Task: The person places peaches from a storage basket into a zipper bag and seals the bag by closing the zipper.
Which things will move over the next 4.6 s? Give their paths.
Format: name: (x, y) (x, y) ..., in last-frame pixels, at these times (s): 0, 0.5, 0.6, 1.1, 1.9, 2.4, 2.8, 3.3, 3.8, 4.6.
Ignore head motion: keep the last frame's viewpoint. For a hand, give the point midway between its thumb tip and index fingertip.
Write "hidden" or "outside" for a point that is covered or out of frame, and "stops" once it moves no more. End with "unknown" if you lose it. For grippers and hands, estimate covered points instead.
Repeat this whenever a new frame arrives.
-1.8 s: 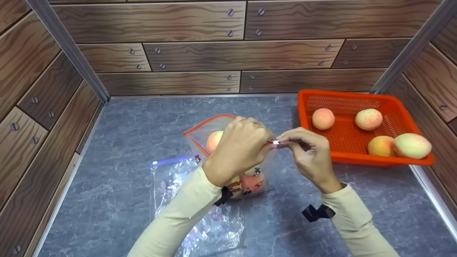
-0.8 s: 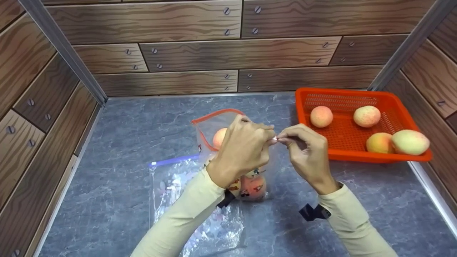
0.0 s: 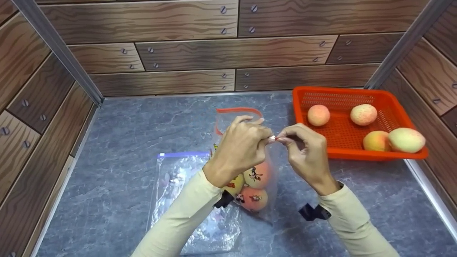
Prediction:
left hand: (270, 145) (272, 144) (272, 144) (267, 145) (273, 148) (269, 150) (267, 152) (265, 153) (262, 151) (259, 153)
right hand: (283, 141) (287, 142) (288, 142) (289, 142) (288, 142) (290, 143) (292, 144) (295, 146) (290, 144) (293, 145)

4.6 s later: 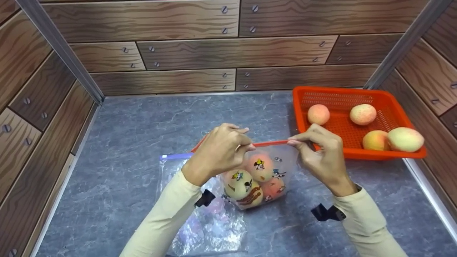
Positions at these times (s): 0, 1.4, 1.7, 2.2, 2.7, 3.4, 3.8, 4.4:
left hand: (260, 152) (239, 155) (238, 154) (232, 154) (225, 152) (214, 152) (216, 152) (217, 149)
right hand: (294, 144) (306, 146) (308, 146) (312, 146) (313, 146) (315, 147) (309, 148) (266, 152)

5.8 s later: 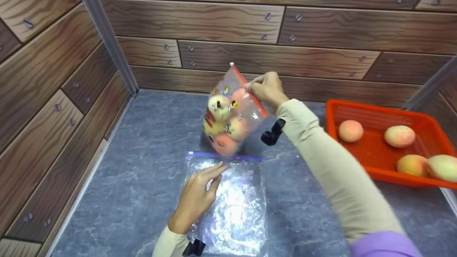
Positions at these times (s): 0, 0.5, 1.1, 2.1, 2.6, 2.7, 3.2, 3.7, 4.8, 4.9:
red-zipper cartoon bag filled with peaches: (230, 116) (248, 120) (257, 126) stops
clear bag with purple zipper: (225, 202) (225, 202) (225, 202) (229, 208) (230, 211) (230, 210) (242, 208) (242, 206) stops
left hand: (231, 174) (225, 176) (237, 180) (253, 212) (255, 225) (257, 222) (261, 220) (261, 218) (293, 222) (292, 224)
right hand: (252, 95) (286, 112) (300, 130) (279, 182) (272, 208) (275, 212) (280, 227) (279, 230) (304, 199) (304, 199)

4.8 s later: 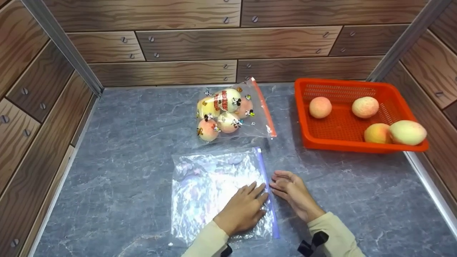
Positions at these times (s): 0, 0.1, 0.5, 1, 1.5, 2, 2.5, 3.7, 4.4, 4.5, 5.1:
clear bag with purple zipper: (222, 193) (220, 193) (220, 193) (220, 193) (219, 193) (218, 194) (216, 197) (214, 200) (227, 198) stops
left hand: (272, 203) (271, 204) (270, 204) (269, 202) (270, 202) (268, 186) (263, 184) (259, 190) (223, 184) (219, 185) (218, 186)
right hand: (281, 179) (281, 180) (279, 180) (276, 181) (277, 180) (276, 178) (268, 182) (261, 190) (282, 184) (285, 184) (291, 187)

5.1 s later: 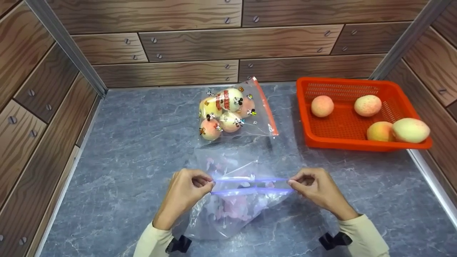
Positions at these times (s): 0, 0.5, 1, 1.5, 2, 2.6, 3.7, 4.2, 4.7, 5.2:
large pale yellow peach: (411, 131) (411, 131) (411, 131) (411, 131) (411, 131) (411, 131) (411, 129) (408, 129) (409, 120) (388, 101)
left hand: (220, 185) (236, 187) (229, 187) (228, 192) (243, 185) (247, 184) stops
right hand: (293, 185) (288, 183) (294, 179) (292, 185) (280, 184) (285, 173) (407, 117) (403, 129) (407, 120) (391, 104)

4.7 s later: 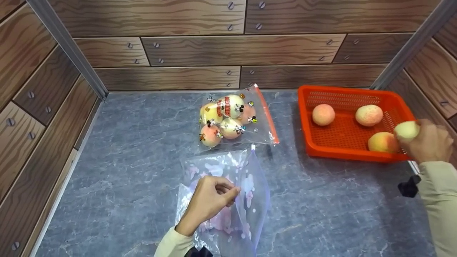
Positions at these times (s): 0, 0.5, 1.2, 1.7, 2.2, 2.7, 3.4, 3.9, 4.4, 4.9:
clear bag with purple zipper: (224, 202) (223, 202) (222, 202) (220, 201) (218, 201) (217, 200) (221, 199) (231, 199) (238, 196) (243, 198)
large pale yellow peach: (411, 132) (390, 113) (299, 153) (259, 180) (258, 187) (257, 187) (238, 193) (238, 194) (218, 183) hidden
left hand: (246, 194) (246, 193) (247, 190) (246, 189) (248, 188) (247, 186) (246, 186) (237, 184) (219, 171) (240, 182)
right hand: (408, 132) (393, 116) (309, 155) (269, 183) (266, 189) (264, 188) (273, 187) (278, 180) (286, 168) (292, 176)

